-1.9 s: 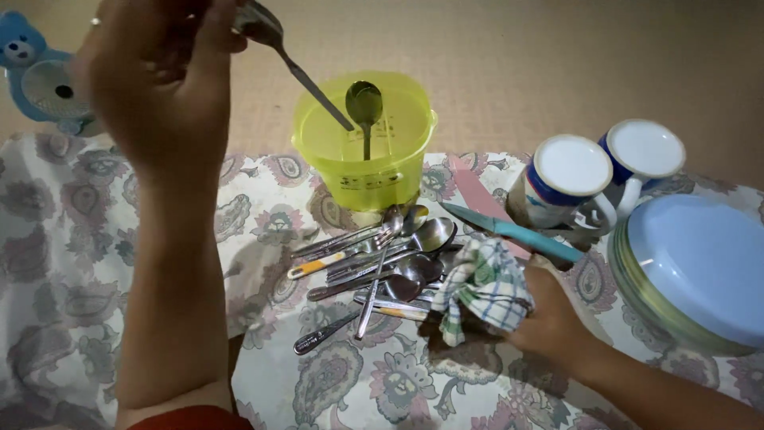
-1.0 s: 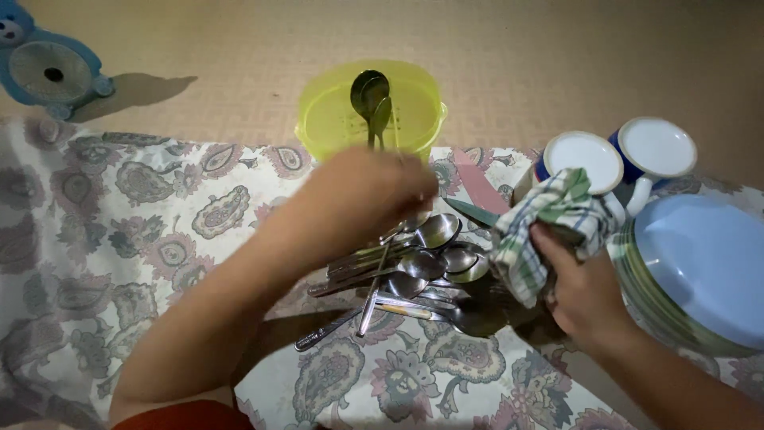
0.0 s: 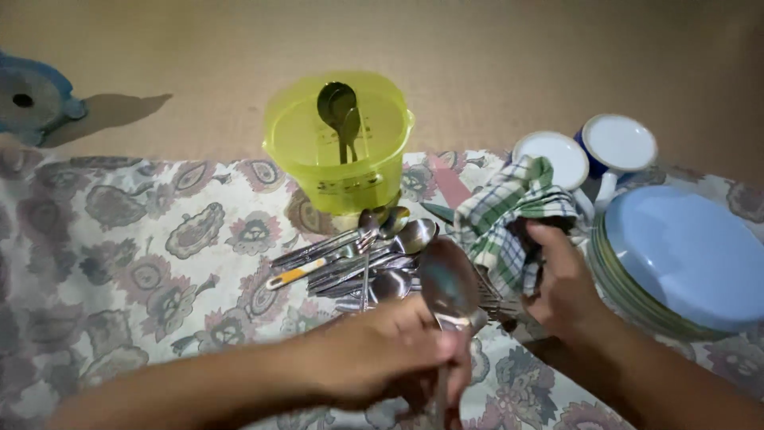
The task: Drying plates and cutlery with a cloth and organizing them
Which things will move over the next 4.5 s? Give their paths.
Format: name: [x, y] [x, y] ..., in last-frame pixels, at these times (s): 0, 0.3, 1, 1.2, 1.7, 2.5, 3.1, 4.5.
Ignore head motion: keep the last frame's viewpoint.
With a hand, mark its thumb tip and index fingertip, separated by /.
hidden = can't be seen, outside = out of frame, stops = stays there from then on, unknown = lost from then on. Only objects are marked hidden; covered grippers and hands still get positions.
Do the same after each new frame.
green and white checked cloth: [511, 221] [514, 242] [534, 251] [523, 259] [553, 240] [562, 246] [526, 271] [519, 268]
large steel spoon: [446, 317] [426, 292] [467, 314] [465, 304] [474, 291] [477, 301] [469, 323] [466, 316]
left hand: [450, 342]/[458, 356] [426, 297]/[442, 316] [460, 339]/[467, 349] [454, 324]/[468, 349] [450, 320]/[443, 355] [456, 328]/[448, 360] [455, 343]/[445, 375] [455, 336]/[444, 368]
right hand: [522, 265]/[524, 236] [549, 242]/[521, 244] [519, 274]/[516, 255] [510, 272]/[504, 241] [529, 258]/[540, 233] [519, 249]/[522, 238] [515, 289]/[509, 262] [506, 283]/[499, 270]

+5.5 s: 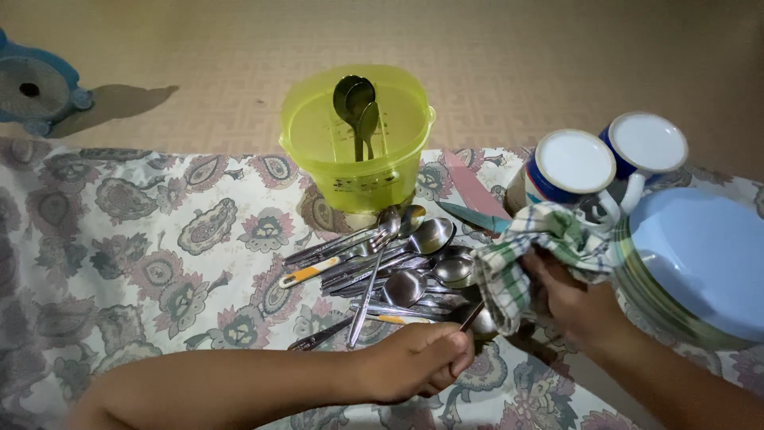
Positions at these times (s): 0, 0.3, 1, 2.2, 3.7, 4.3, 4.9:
green and white checked cloth: [537, 256] [521, 261] [486, 310] [495, 308] [575, 260] [571, 230] [568, 233]
large steel spoon: [475, 313] [466, 314] [498, 282] [460, 223] [372, 121] [366, 116] [366, 116]
slim steel spoon: [374, 272] [374, 272] [374, 272] [374, 272] [374, 272] [374, 272] [404, 248]
left hand: [459, 336]/[451, 370] [458, 331]/[450, 364] [458, 351]/[451, 383] [436, 166]/[416, 169] [378, 112]/[361, 72] [390, 258]/[373, 247] [387, 251]/[384, 249]
right hand: [529, 253]/[523, 251] [509, 281]/[505, 271] [483, 310]/[473, 299] [478, 301]/[475, 267] [547, 269]/[535, 254] [567, 214]/[538, 209] [562, 218]/[539, 211]

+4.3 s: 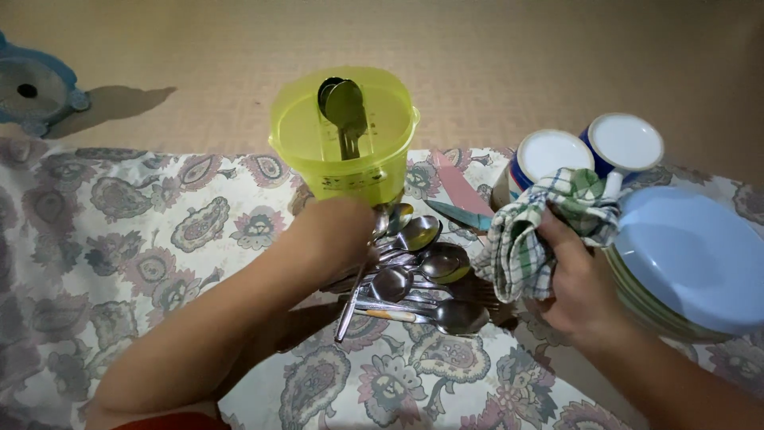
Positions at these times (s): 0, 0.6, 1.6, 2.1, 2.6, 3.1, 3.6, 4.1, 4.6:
green and white checked cloth: [547, 227] [544, 229] [502, 233] [529, 222] [482, 276] [503, 249] [538, 234] [512, 239] [503, 254]
slim steel spoon: [361, 274] [385, 244] [429, 268] [430, 279] [443, 332] [471, 292] [475, 300] [469, 303] [470, 319]
left hand: [371, 254]/[355, 243] [368, 247]/[365, 245] [433, 268]/[449, 290] [435, 286]/[451, 311] [454, 318]/[453, 353] [458, 316]/[455, 352] [466, 328]/[457, 367] [468, 331]/[454, 370] [473, 350]/[457, 385]
right hand: [543, 211]/[515, 206] [538, 215]/[517, 208] [510, 229]/[491, 229] [519, 237]/[514, 231] [473, 297]/[472, 262] [500, 252]/[490, 246] [515, 251]/[522, 239] [509, 268]/[496, 248] [493, 265]/[486, 254]

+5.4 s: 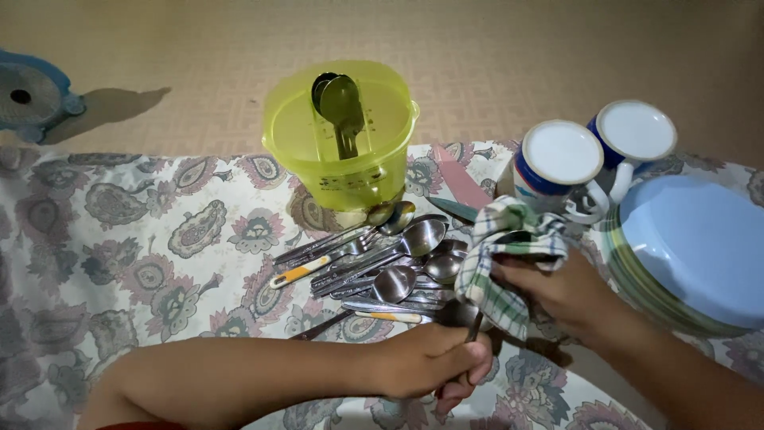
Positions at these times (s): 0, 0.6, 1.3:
green and white checked cloth: [509, 253] [521, 242] [498, 268]
slim steel spoon: [479, 319] [482, 314] [482, 298]
right hand: [502, 267]/[497, 249] [512, 253]/[507, 239] [490, 269]/[481, 256]

